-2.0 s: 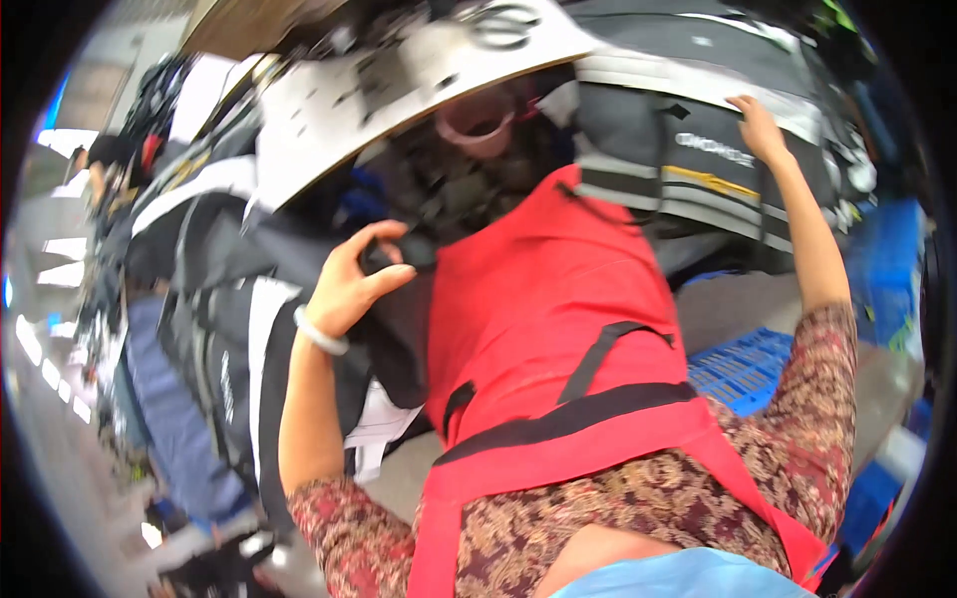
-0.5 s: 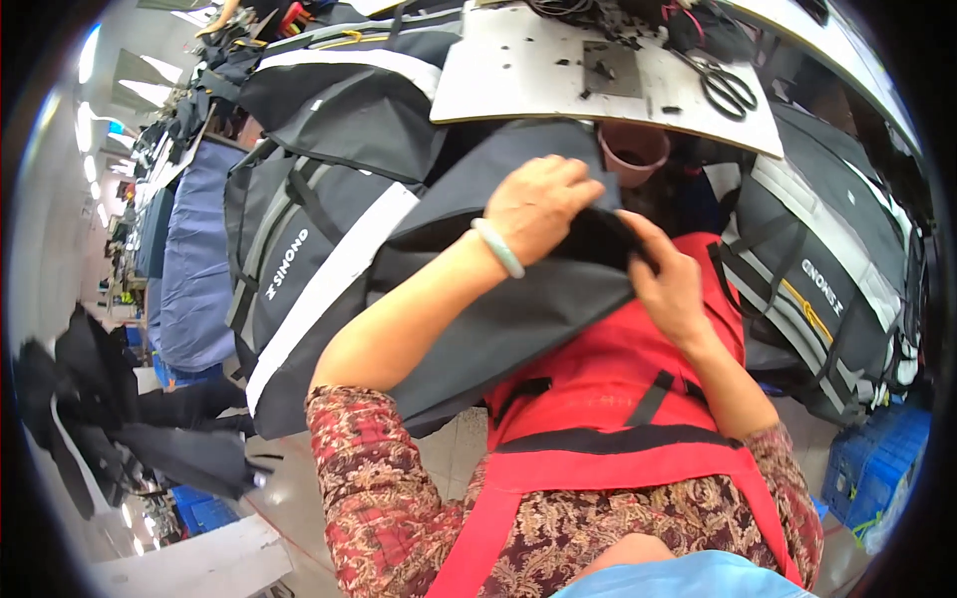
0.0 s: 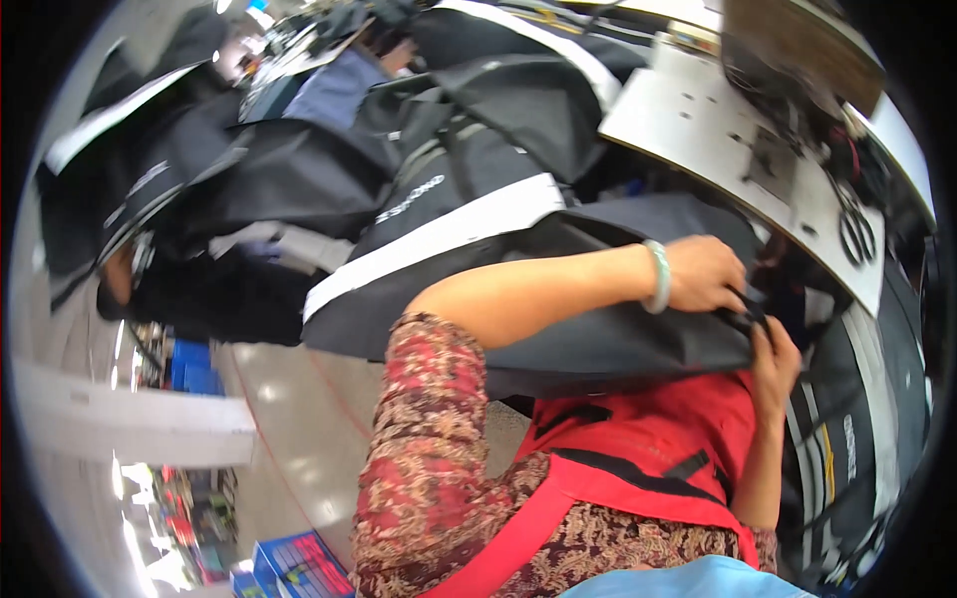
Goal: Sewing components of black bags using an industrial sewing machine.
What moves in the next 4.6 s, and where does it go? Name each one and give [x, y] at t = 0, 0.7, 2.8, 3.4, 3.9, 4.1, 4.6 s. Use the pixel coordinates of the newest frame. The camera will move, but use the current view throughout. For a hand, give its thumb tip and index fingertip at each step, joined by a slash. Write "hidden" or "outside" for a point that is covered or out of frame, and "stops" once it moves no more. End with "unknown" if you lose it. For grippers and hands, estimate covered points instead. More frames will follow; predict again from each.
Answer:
black bag panel with bound edge: [598, 321] [611, 342] [630, 343] [627, 346] [684, 277] [692, 274] [695, 265]
left hand: [735, 310]/[729, 299] [748, 307]/[749, 297] unknown
right hand: [757, 328]/[751, 323] [764, 324]/[759, 324] [757, 315]/[754, 323] [759, 294]/[755, 290] [804, 208]/[794, 210] [805, 185]/[797, 184] [799, 164]/[793, 164]

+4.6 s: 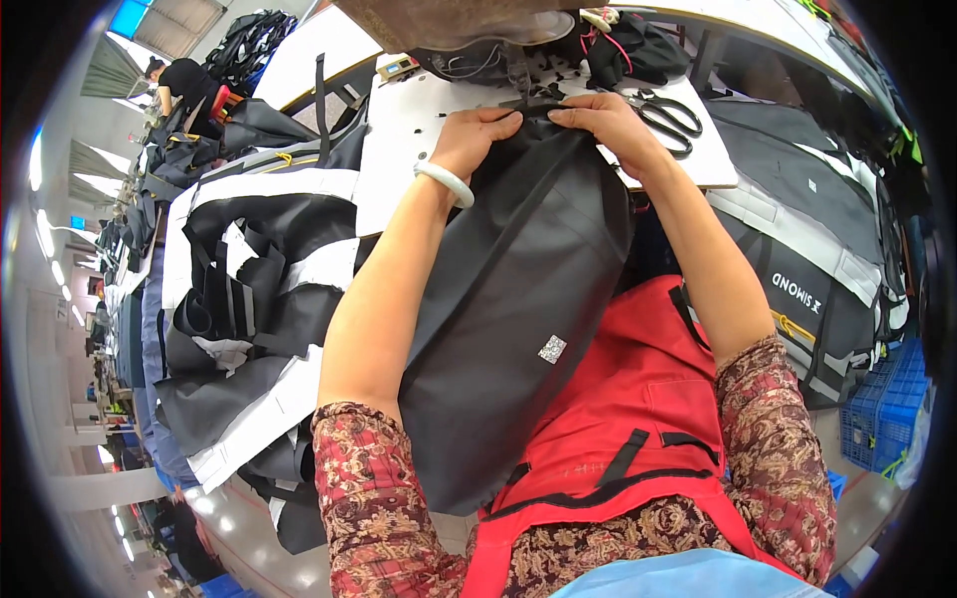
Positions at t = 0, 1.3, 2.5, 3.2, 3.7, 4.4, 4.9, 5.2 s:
black bag panel with bound edge: [508, 299] [548, 363] [598, 379] [600, 425] [613, 424] [585, 277] [559, 246] [552, 250]
black bag panel with white strip: [350, 510] [350, 510] [350, 510] [367, 472] [408, 489] [397, 381] stops
left hand: [522, 118]/[520, 117] [753, 421]/[755, 414] [602, 464]/[610, 455] [474, 393]/[476, 367] [584, 430]/[576, 425] [522, 153]/[522, 154] [514, 125]/[511, 126] [510, 119]/[505, 120]
right hand: [552, 115]/[548, 116] [609, 387]/[580, 341] [536, 385]/[503, 380] [523, 372]/[534, 358] [622, 412]/[619, 390] [572, 149]/[579, 149] [554, 127]/[567, 127] [550, 120]/[558, 120]

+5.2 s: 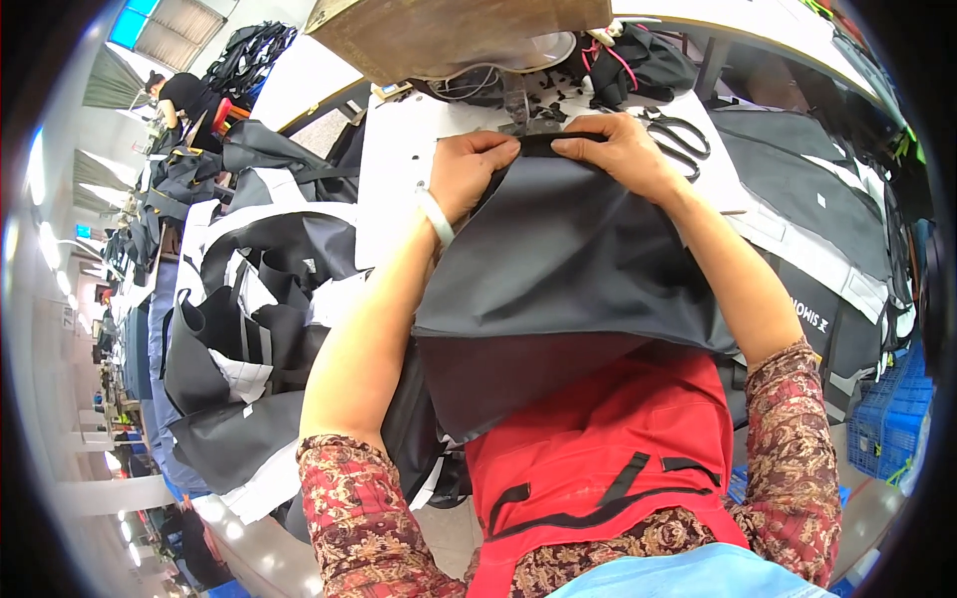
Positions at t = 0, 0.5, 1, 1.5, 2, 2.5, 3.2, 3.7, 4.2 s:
black bag panel with bound edge: [561, 277] [562, 274] [560, 274] [587, 328] [618, 378] [669, 328] [789, 125] [786, 192] [767, 198]
black bag panel with white strip: [411, 411] [411, 410] [411, 407] [448, 391] [480, 389] [452, 338] [480, 386] [486, 391] [486, 391]
left hand: [517, 145]/[512, 144] [514, 135]/[515, 135] [510, 132]/[513, 131] [520, 257]/[527, 261] [583, 426]/[592, 386] [540, 351]/[547, 343] [555, 389]/[559, 381] [571, 382]/[576, 376] [743, 302]/[756, 260]
right hand: [558, 147]/[566, 145] [555, 139]/[560, 141] [566, 126]/[563, 129] [557, 410]/[556, 403] [660, 399]/[659, 410] [645, 406]/[648, 369] [813, 140]/[807, 144] [798, 216]/[800, 218] [803, 229]/[813, 213]

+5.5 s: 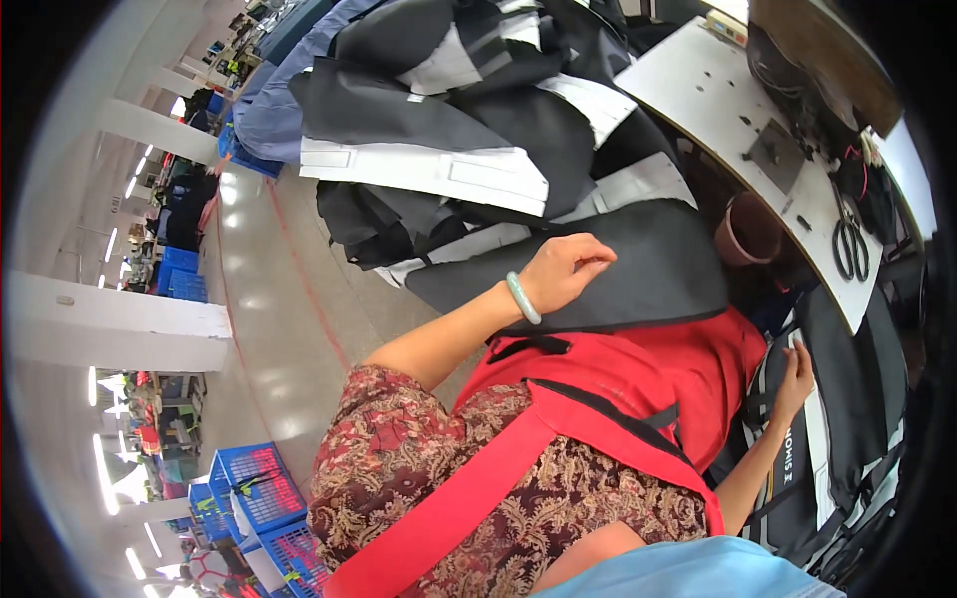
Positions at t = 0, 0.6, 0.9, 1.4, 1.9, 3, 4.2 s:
black bag panel with white strip and straps: [419, 142] [390, 150] [400, 200] [416, 208] [516, 292] [666, 388] [785, 321]
left hand: [599, 265]/[608, 261] [471, 189]/[471, 173] [541, 280]/[535, 277] [495, 263]/[501, 250] [423, 233]/[427, 224] [596, 283]/[603, 252] [777, 207]/[769, 218]
right hand: [795, 353]/[796, 341] [623, 271]/[614, 260] [575, 233]/[573, 200] [549, 244]/[556, 236] [770, 386]/[778, 366] [774, 504]/[807, 477] [840, 216]/[840, 224]

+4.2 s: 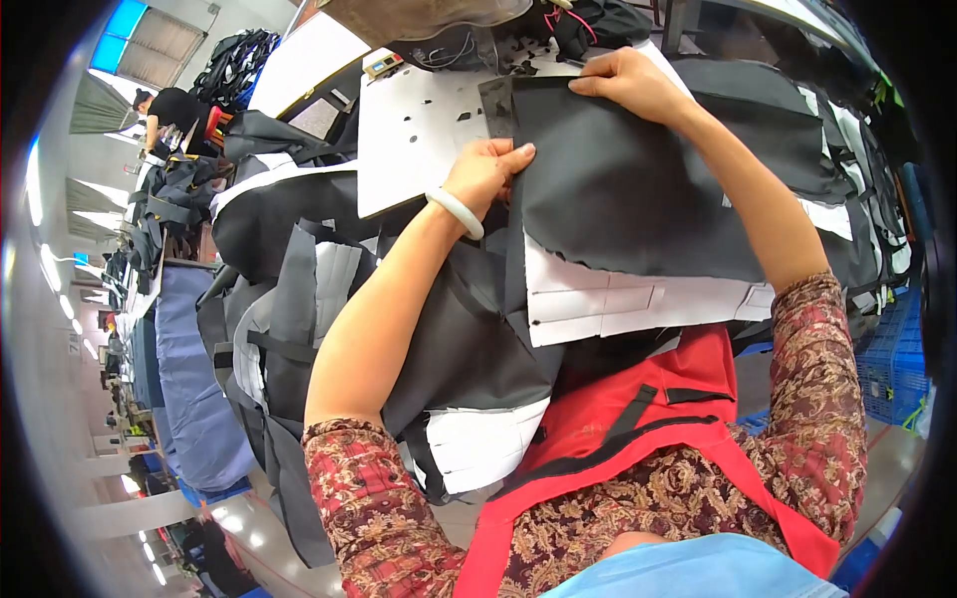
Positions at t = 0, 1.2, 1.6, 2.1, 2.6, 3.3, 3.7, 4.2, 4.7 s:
black bag panel with white strip and straps: [628, 209] [667, 270] [650, 305] [607, 339] [611, 306] [595, 264] [552, 231] [553, 229] [542, 219]
left hand: [536, 150]/[541, 162] [591, 272]/[579, 275] [626, 400]/[632, 392] [492, 427]/[510, 425] [500, 271]/[528, 269] [555, 166]/[560, 159] [513, 116]/[513, 110] [501, 107]/[497, 104] [495, 93]/[493, 87]
right hand: [577, 89]/[586, 89] [669, 147]/[665, 159] [701, 188]/[692, 185] [676, 264]/[676, 257] [702, 195]/[696, 190] [582, 158]/[577, 158] [534, 107]/[536, 109] [521, 100]/[526, 97] [514, 83]/[515, 83]

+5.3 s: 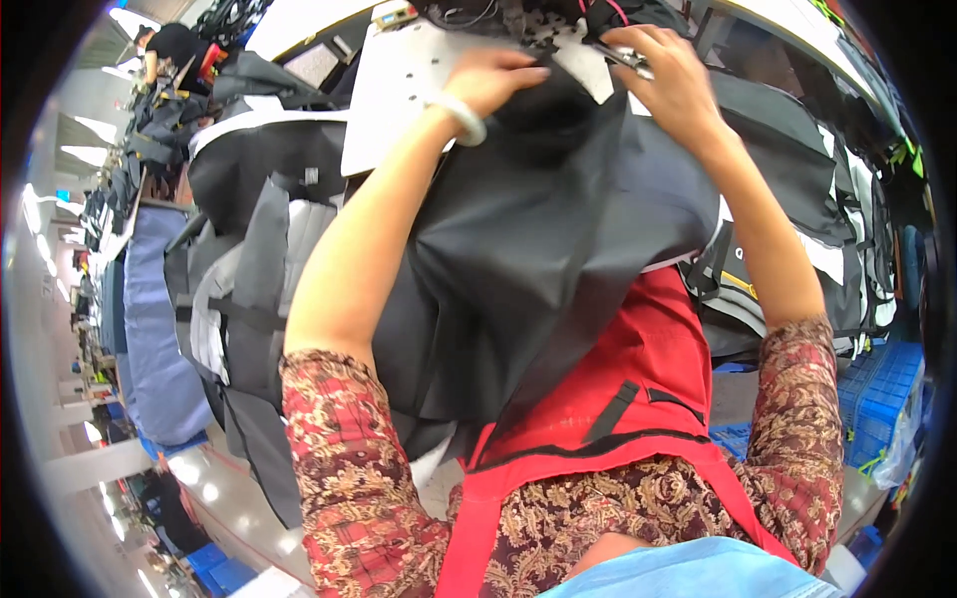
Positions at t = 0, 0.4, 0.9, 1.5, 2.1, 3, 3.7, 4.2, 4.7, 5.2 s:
black bag panel with white strip and straps: [553, 232] [576, 356] [674, 300] outside [657, 222] [645, 183] [722, 283] [824, 215] [762, 251] [777, 282]
black bag panel with white lining and label: [269, 306] [269, 306] [269, 306] [365, 336] [413, 293] [423, 271] [437, 297] [464, 290] [452, 303] [455, 324]
left hand: [547, 78]/[532, 67] [805, 189]/[803, 155] [478, 324]/[492, 301] [514, 299]/[512, 291] [518, 54]/[520, 56] [498, 36]/[499, 39] [495, 176]/[499, 175] [511, 197]/[515, 196] [506, 201]/[509, 200] [483, 296]/[482, 296]
right hand: [623, 64]/[615, 34] [656, 138]/[639, 124] [778, 172]/[767, 160] [580, 311]/[577, 273] [559, 73]/[564, 69] [541, 44]/[545, 45] [720, 162]/[730, 153] unknown

